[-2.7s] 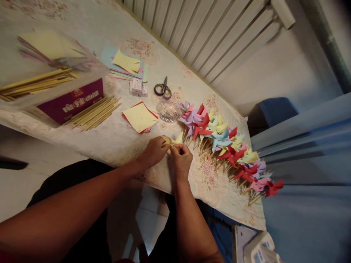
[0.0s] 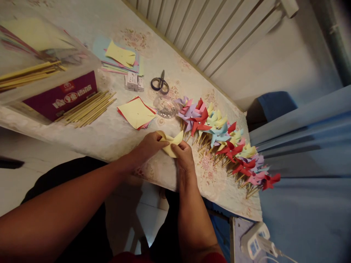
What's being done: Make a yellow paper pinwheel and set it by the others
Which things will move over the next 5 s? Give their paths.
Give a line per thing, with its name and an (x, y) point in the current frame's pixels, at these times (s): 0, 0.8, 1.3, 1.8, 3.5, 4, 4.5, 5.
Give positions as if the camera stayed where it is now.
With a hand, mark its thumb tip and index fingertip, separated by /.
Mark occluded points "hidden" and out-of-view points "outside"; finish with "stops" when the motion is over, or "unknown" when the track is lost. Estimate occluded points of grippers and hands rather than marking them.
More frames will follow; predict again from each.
yellow paper pinwheel: (172, 142) (168, 147) (167, 148) (167, 148) (167, 145) (165, 136) stops
right hand: (171, 145)/(170, 141) (174, 152)/(173, 147) (169, 154)/(170, 150) (169, 153)/(170, 151) (172, 149)/(170, 140) (183, 143)/(184, 136) (167, 146)/(169, 139) (165, 144)/(167, 141)

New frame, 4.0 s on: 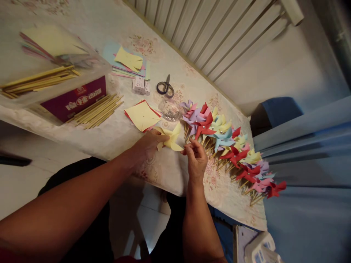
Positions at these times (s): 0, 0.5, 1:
right hand: (187, 147)/(189, 140) (171, 149)/(174, 142) (170, 147)/(171, 144)

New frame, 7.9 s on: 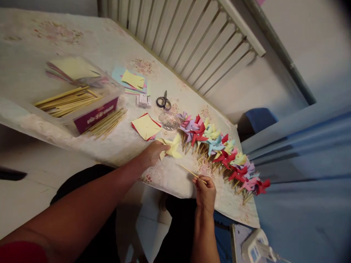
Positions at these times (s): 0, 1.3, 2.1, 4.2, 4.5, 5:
yellow paper pinwheel: (172, 148) (173, 147) (180, 151) stops
wooden stick: (192, 174) (190, 155) (198, 153) hidden (193, 153) (193, 154)
left hand: (174, 148)/(170, 147) (175, 148)/(174, 148) (182, 153)/(181, 152) stops
right hand: (198, 178)/(201, 179) (191, 155)/(187, 153) (199, 153)/(195, 152) unknown

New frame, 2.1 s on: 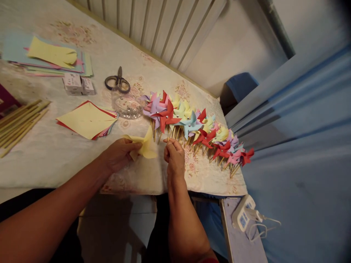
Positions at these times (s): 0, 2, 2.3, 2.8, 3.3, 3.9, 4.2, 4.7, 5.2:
yellow paper pinwheel: (143, 145) (141, 146) (141, 146) (141, 147) (145, 146) (152, 148) (150, 149) (143, 149) (135, 150)
wooden stick: (167, 142) hidden (163, 143) (163, 144) (162, 149) (162, 156) (160, 153) (151, 152) (143, 151)
left hand: (145, 146)/(146, 145) (142, 147)/(144, 145) (142, 146)/(143, 146) (142, 146)/(143, 145) (146, 147)/(147, 145) (155, 147)/(152, 146) (153, 147)/(150, 146) (148, 148)/(141, 146) (142, 148)/(131, 145)

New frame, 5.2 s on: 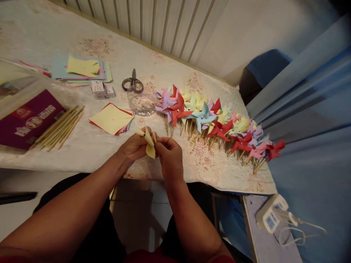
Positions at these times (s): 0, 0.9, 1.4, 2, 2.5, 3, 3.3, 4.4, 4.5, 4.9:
yellow paper pinwheel: (149, 142) (142, 144) (140, 144) (141, 144) (141, 143) (141, 143) (142, 144) stops
wooden stick: (156, 142) (148, 144) (147, 143) (146, 143) (147, 143) (147, 142) stops
left hand: (154, 140)/(145, 138) (150, 144)/(139, 141) (150, 143)/(138, 141) (150, 143)/(137, 142) (150, 142)/(139, 141) (150, 140)/(137, 141) (150, 143)/(138, 141) (150, 144)/(140, 140) stops
right hand: (156, 143)/(155, 143) (149, 146)/(149, 146) stops

